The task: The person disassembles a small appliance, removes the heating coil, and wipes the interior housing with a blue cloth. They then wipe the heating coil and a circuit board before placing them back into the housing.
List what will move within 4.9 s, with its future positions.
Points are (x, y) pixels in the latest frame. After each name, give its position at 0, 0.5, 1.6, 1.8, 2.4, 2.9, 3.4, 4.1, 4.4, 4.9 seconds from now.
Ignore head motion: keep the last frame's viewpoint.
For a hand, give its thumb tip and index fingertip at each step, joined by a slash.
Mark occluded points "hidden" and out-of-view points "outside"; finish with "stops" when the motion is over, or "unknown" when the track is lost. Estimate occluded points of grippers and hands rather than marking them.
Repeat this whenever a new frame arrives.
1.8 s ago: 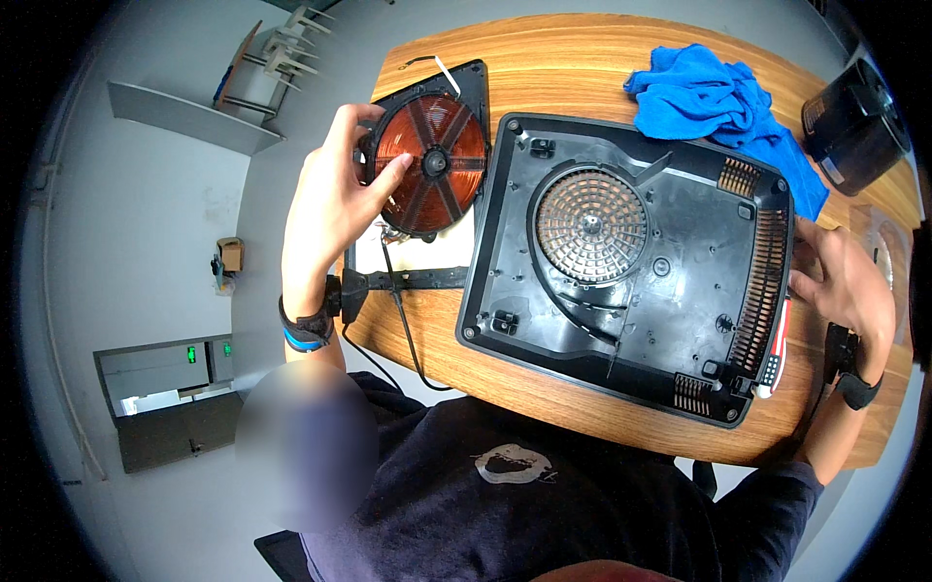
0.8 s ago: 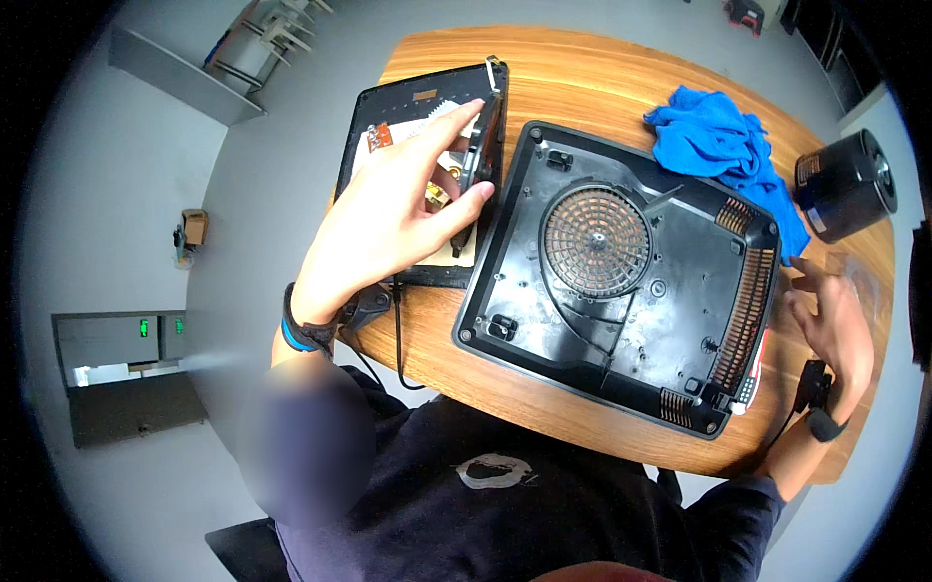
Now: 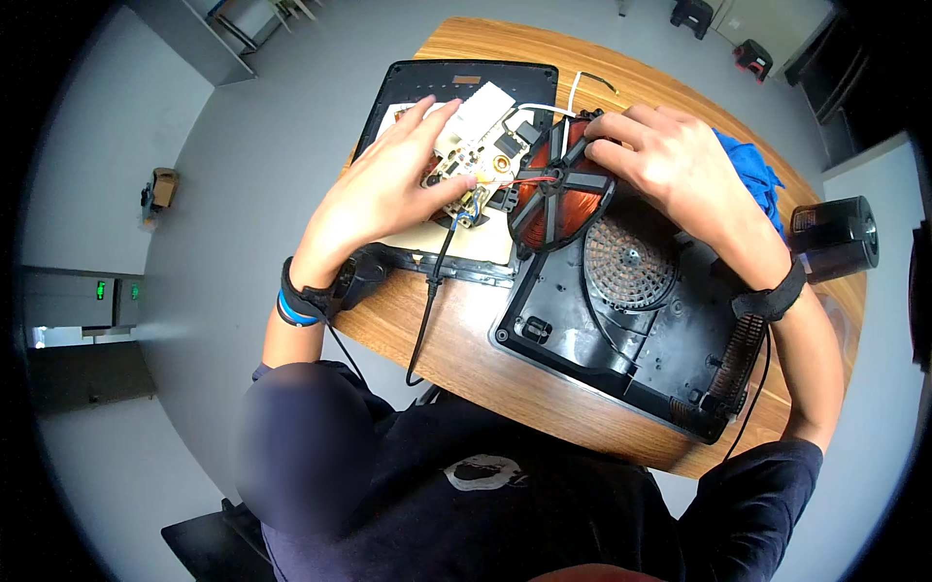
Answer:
round copper heating coil: (561, 179) (563, 184) (640, 229) (650, 245) stops
main circuit board with heat sink: (478, 153) (478, 159) (563, 163) (602, 183) (607, 219) stops
long orange and green display board: (402, 115) (402, 115) (402, 115) (402, 115) (402, 115) (485, 178) (485, 181) (503, 155) (497, 155) (507, 54)
blue cloth: (753, 178) (753, 178) (753, 178) (753, 178) (753, 178) (730, 184) (761, 201) (770, 255) (766, 259) (790, 266)
small black cooling fan: hidden hidden hidden hidden (470, 202) (470, 202) (470, 188) (502, 163) (554, 161) (554, 161)
black power cord: (428, 308) (430, 300) (467, 313) (482, 321) (485, 344) stops
left hand: (472, 180)/(463, 101) (457, 157)/(464, 101) (529, 165)/(578, 96) (555, 187)/(621, 126) (531, 160)/(568, 122) (473, 158)/(454, 115) (447, 187)/(450, 158) (476, 157)/(477, 133) (514, 153)/(499, 98) (534, 60)/(520, 41)
right hand: (619, 164)/(603, 151) (629, 174)/(599, 150) (708, 250)/(692, 209) (714, 269)/(698, 227) (739, 250)/(747, 240) (738, 201)/(739, 145) (792, 207)/(793, 180) (782, 308)/(803, 269) (777, 318)/(799, 275) (807, 303)/(819, 268)

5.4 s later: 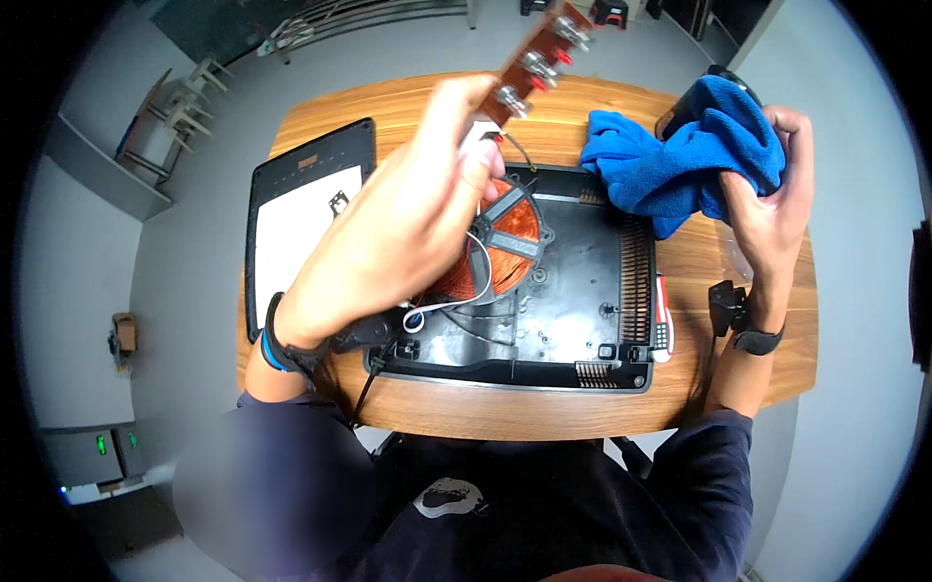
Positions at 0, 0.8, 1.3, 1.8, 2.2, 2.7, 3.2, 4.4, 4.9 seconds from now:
long orange and green display board: (510, 95) (555, 200) (535, 221) (524, 209) (523, 225) (527, 211) (446, 125) (610, 160) (625, 203)
blue cloth: (687, 157) (625, 142) (586, 155) (594, 153) (579, 147) (595, 150) (616, 186) (596, 207) (596, 207)
left hand: (490, 154)/(498, 96) (506, 247)/(543, 160) (492, 256)/(549, 173) (472, 246)/(527, 176) (484, 249)/(530, 183) (477, 245)/(524, 180) (429, 172)/(449, 75) (573, 241)/(609, 151) (419, 273)/(446, 251)
right hand: (723, 160)/(752, 117) (688, 183)/(689, 117) (621, 214)/(607, 173) (632, 202)/(622, 164) (609, 217)/(592, 191) (642, 192)/(632, 156) (652, 226)/(658, 176) (651, 197)/(652, 130) (674, 192)/(669, 158)

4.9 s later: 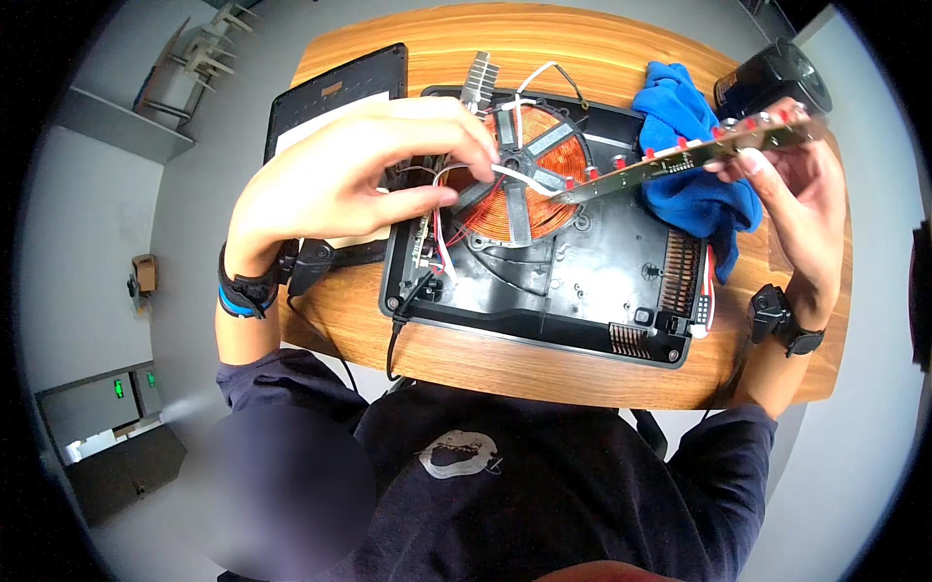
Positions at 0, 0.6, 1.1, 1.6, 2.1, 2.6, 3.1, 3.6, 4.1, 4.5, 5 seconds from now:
long orange and green display board: (684, 156) (663, 253) (446, 289) (437, 191) (428, 182) (410, 204) (471, 38) (627, 123) (601, 140) (601, 155) (602, 141)
small black cooling fan: (373, 165) (373, 165) (373, 165) (373, 165) (373, 165) (344, 193) (349, 246) (352, 216) (359, 163) stops
left hand: (448, 203)/(482, 180) (426, 164)/(413, 155) (411, 154)/(404, 148) (409, 201)/(397, 188) (423, 290)/(409, 220) (382, 280)/(365, 260) (361, 271)/(349, 248) (522, 185)/(579, 64) (559, 181)/(607, 89) (559, 198)/(603, 109) (551, 191)/(604, 106)
right hand: (744, 153)/(740, 116) (762, 281)/(785, 243) (520, 348)/(511, 332) (478, 240)/(476, 238) (475, 229)/(466, 210) (462, 178)/(400, 163) (447, 98)/(403, 42) (635, 83)/(598, 46) (667, 178)/(664, 112) (715, 141)/(706, 113) (694, 121)/(701, 89)

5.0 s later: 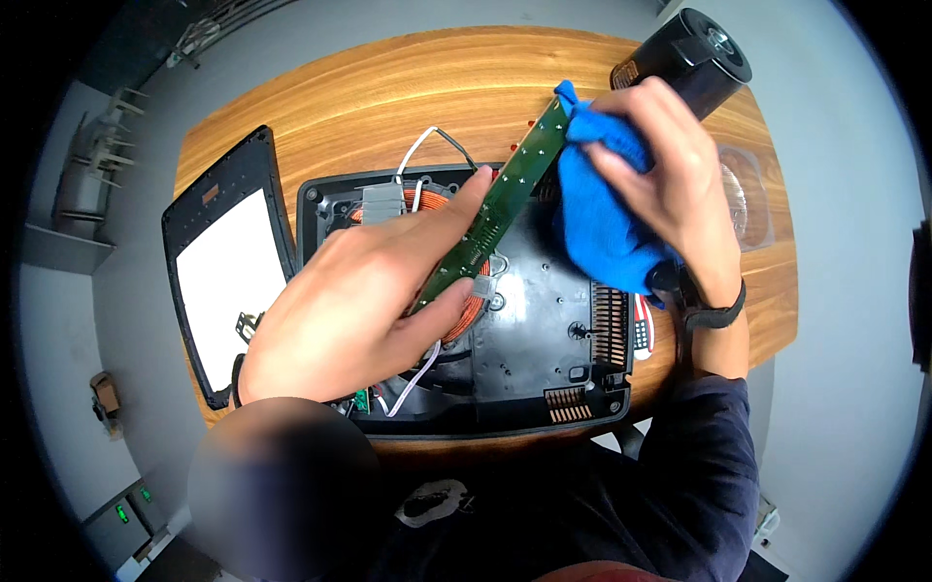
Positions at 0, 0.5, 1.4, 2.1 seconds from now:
long orange and green display board: (492, 218) (492, 232) (495, 241) (492, 265)
blue cloth: (604, 204) (603, 214) (613, 217) (574, 233)
left hand: (449, 292)/(486, 174) (445, 294)/(496, 184) (441, 327)/(483, 204) (439, 334)/(479, 220)
right hand: (597, 150)/(601, 111) (593, 160)/(608, 120) (604, 161)/(612, 120) (571, 213)/(569, 172)

